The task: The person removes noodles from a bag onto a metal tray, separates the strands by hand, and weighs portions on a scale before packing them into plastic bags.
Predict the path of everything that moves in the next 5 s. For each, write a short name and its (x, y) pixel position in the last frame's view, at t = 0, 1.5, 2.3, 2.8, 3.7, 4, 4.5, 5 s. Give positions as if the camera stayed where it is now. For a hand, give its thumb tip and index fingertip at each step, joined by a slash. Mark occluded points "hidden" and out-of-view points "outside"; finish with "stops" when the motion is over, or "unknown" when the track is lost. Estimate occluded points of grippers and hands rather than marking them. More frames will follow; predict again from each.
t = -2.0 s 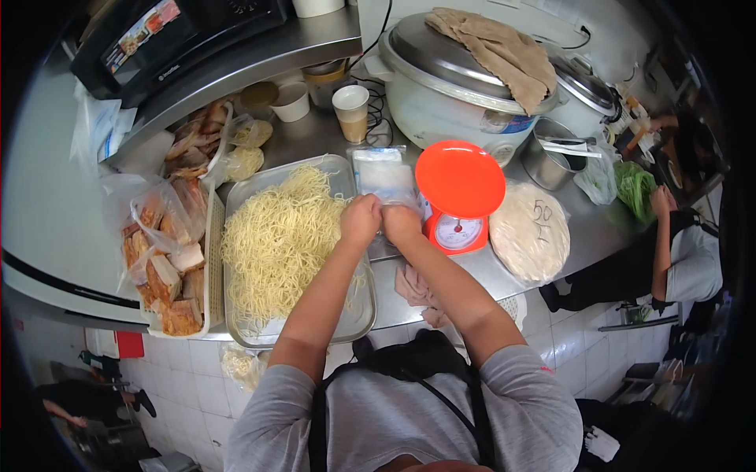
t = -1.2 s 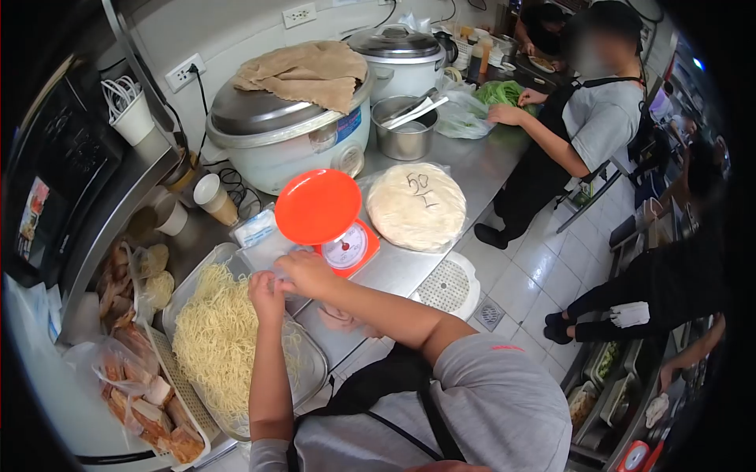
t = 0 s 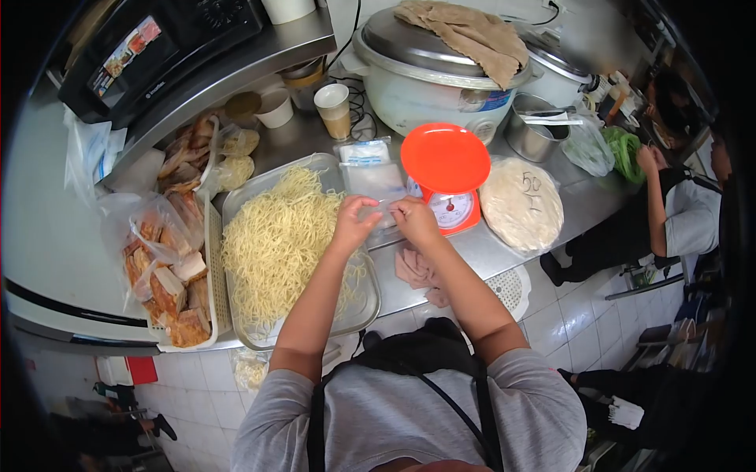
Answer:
clear plastic bag: (382, 212) (295, 271) (314, 295) (315, 304) (302, 257) (289, 258) (259, 240) (241, 207)
left hand: (377, 212)/(374, 208) (238, 226)/(243, 225) (271, 253)/(273, 253) (313, 271)/(310, 275) (320, 270)/(316, 266) (325, 298)/(325, 287) (250, 306)/(235, 290) (205, 299)/(200, 291)
right hand: (393, 212)/(392, 209) (399, 249)/(398, 241) (322, 272)/(328, 275) (330, 260)/(344, 267) (333, 276)/(325, 262) (299, 237)/(288, 235) (248, 256)/(232, 231) (223, 218)/(216, 196)

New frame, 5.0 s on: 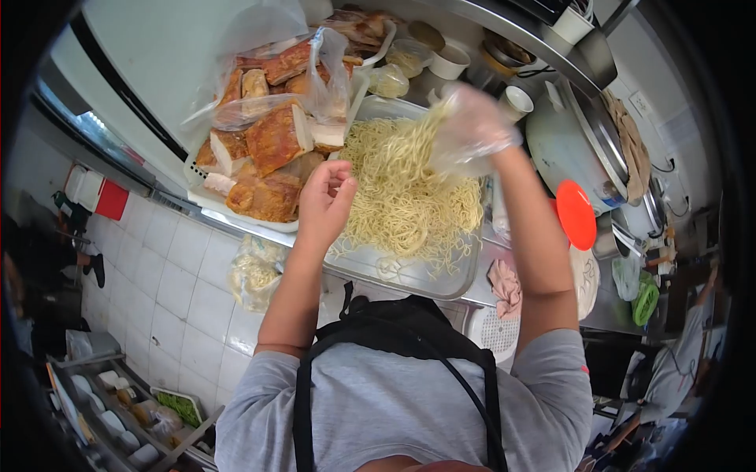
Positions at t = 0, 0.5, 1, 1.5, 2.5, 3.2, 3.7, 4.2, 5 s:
clear plastic bag: (470, 132) (604, 76) (587, 111) (439, 194) (561, 47) hidden hidden hidden (604, 223)
handful of yellow noodles: (416, 144) (522, 95) (515, 107) (417, 195) (523, 66) hidden hidden (654, 178) (595, 225)
left hand: (353, 182)/(350, 168) (430, 178)/(407, 136) (459, 156)/(453, 136) (400, 178)/(393, 162) (485, 124)/(481, 114) unknown
right hand: (442, 124)/(446, 100) (575, 3)/(569, 5) (555, 49)/(549, 44) (422, 192)/(432, 160) outside unknown

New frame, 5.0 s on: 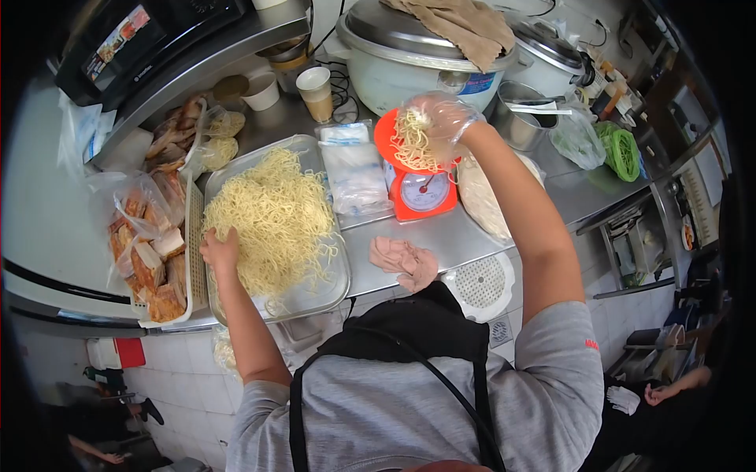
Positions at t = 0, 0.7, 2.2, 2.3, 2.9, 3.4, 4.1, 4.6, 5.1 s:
clear plastic bag: (444, 123) (462, 118) (441, 144) (434, 142) (431, 125) (429, 134) (497, 104) (467, 153) (431, 151)
handful of yellow noodles: (416, 139) (422, 138) (409, 128) (406, 130) (420, 140) (414, 142) (433, 136) (434, 136) (428, 133)
few yellow noodle strands: hidden hidden hidden hidden (442, 46) (123, 79) (253, 189) hidden hidden
left hand: (233, 229)/(210, 229) (276, 211)/(252, 200) (410, 115)/(402, 118) (414, 114)/(408, 120) outside/(447, 5) unknown
right hand: (430, 137)/(407, 111) (437, 128)/(418, 83) (416, 139)/(438, 102) (407, 140)/(429, 100) (417, 110)/(423, 100) (410, 121)/(415, 116) (470, 89)/(469, 69) (442, 144)/(457, 117) (402, 150)/(408, 133)

